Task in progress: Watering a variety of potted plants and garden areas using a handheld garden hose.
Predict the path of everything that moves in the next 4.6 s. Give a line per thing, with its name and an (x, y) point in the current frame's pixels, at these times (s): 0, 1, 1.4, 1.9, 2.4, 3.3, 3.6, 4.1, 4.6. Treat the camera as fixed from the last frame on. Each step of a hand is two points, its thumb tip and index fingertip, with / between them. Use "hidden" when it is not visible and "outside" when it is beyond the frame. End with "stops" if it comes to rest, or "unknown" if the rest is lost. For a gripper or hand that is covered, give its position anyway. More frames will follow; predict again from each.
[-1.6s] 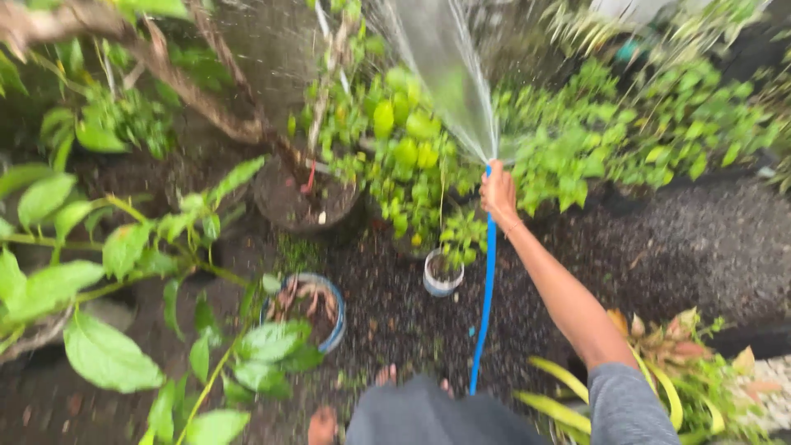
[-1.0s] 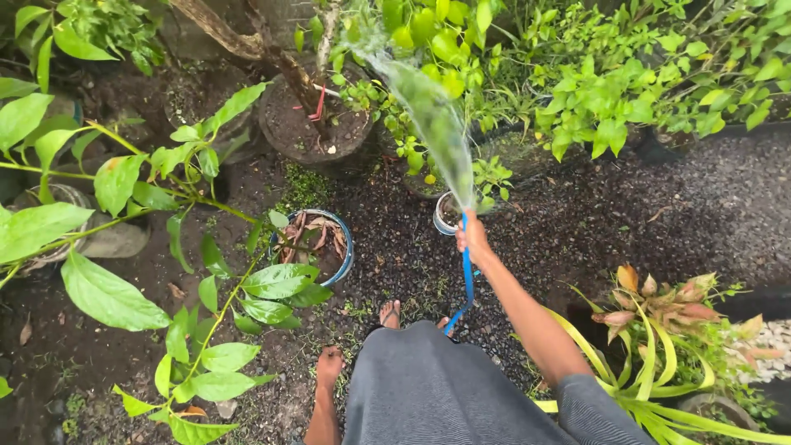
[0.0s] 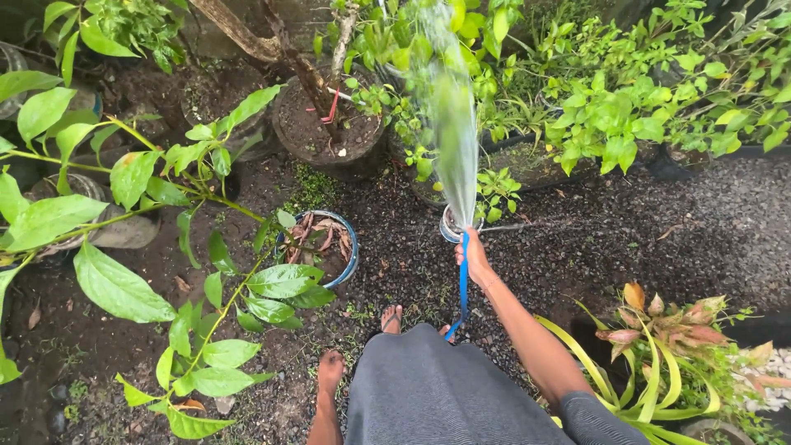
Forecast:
blue garden hose: (463, 287) (460, 288) (464, 285) (467, 288) (446, 291) (449, 307) (463, 317) (481, 320) (498, 325)
left hand: (339, 356)/(346, 358) (343, 356)/(342, 350) (342, 352)/(344, 349) (343, 355)/(346, 350) (342, 372)/(343, 369) (333, 382)/(338, 374) (332, 373)/(333, 368) (338, 356)/(339, 352) (342, 335)/(346, 333)
right hand: (468, 225)/(462, 240) (461, 219)/(457, 235) (470, 215)/(461, 230) (467, 219)/(460, 235) (426, 224)/(429, 243) (426, 244)/(433, 263) (451, 257)/(451, 278) (490, 254)/(485, 275) (526, 270)/(512, 285)

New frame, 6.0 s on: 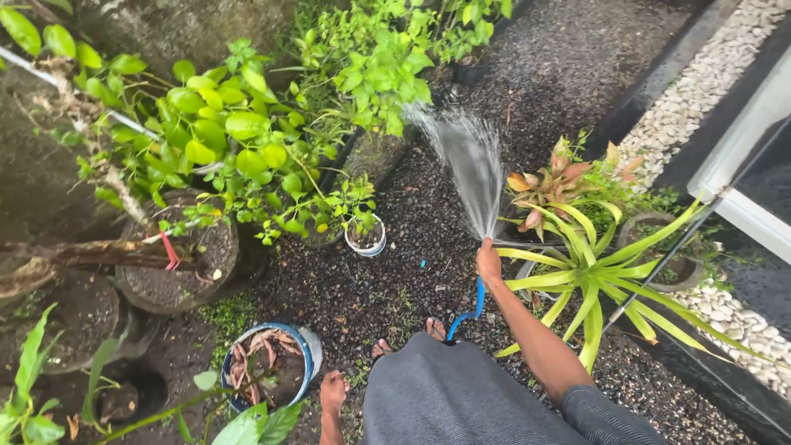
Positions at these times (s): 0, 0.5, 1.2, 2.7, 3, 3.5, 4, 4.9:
blue garden hose: (480, 299) (498, 291) (480, 280) (440, 289) (435, 293) (455, 286) (481, 291) (496, 299)
left hand: (339, 373)/(341, 367) (352, 360)/(350, 357) (353, 363)/(358, 366) (335, 391)/(337, 389) (338, 394)/(344, 394) (333, 376)/(337, 372) (333, 349)/(340, 355) (339, 338)/(342, 345)
right hand: (489, 237)/(478, 260) (503, 217)/(497, 237) (473, 205)/(472, 228) (410, 215)/(415, 238) (405, 221)/(413, 243) (446, 206)/(440, 226) (489, 205)/(477, 222) (514, 216)/(502, 230)

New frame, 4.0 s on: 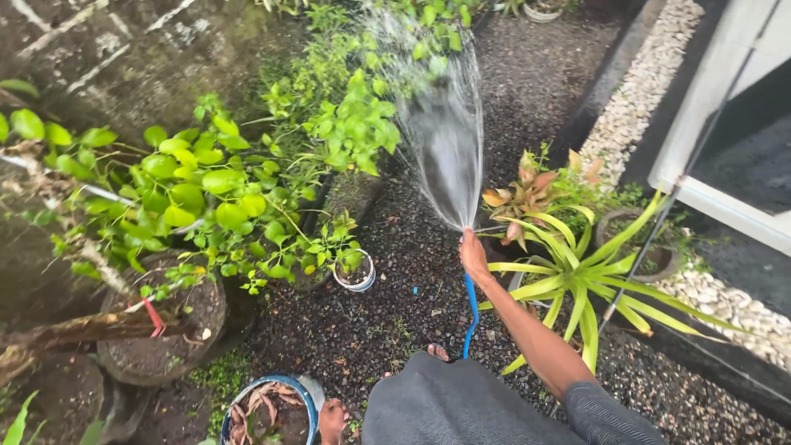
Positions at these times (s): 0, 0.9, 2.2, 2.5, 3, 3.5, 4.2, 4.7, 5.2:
blue garden hose: (475, 311) (491, 318) (481, 348) (477, 389) (492, 432) (502, 444) (495, 438) (501, 440) (504, 440)
left hand: (336, 396)/(344, 401) (341, 382)/(345, 389) (339, 377)/(341, 381) (333, 376)/(329, 382) (341, 367)/(336, 370) (379, 379)/(380, 374) (367, 364)/(369, 363) (363, 364)/(363, 359) (365, 362)/(365, 358)
right hand: (469, 227)/(460, 244) (494, 234)/(485, 248) (512, 270)/(496, 284) (535, 314)/(515, 323) (562, 386)/(542, 395) (559, 417)/(536, 429) (535, 426)/(515, 444) (558, 412)/(545, 431) (557, 385)/(538, 404)

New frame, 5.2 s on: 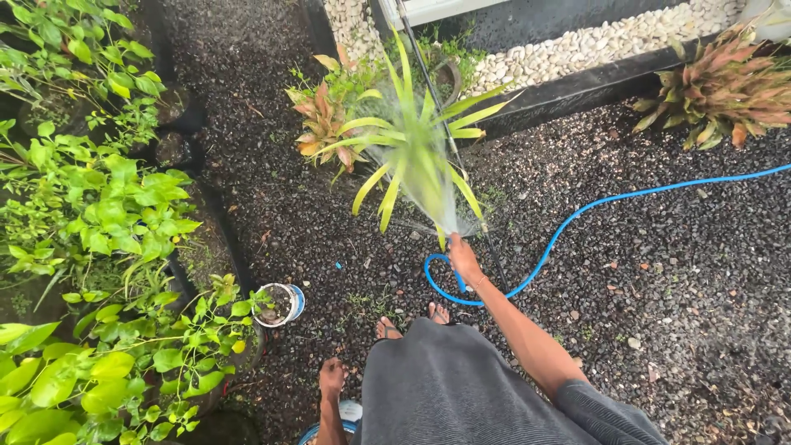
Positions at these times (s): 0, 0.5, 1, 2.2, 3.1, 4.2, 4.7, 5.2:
blue garden hose: (457, 300) (463, 298) (468, 300) (423, 286) (418, 280) hidden (272, 213) (313, 156)
left hand: (339, 358)/(339, 354) (344, 346)/(344, 345) (389, 292)/(389, 283) (352, 368)/(362, 374) (400, 261)/(407, 272) unknown
right hand: (453, 231)/(453, 256) (469, 229)/(467, 256) (465, 226)/(457, 236) (373, 189)/(375, 206) (325, 157)/(325, 184) unknown

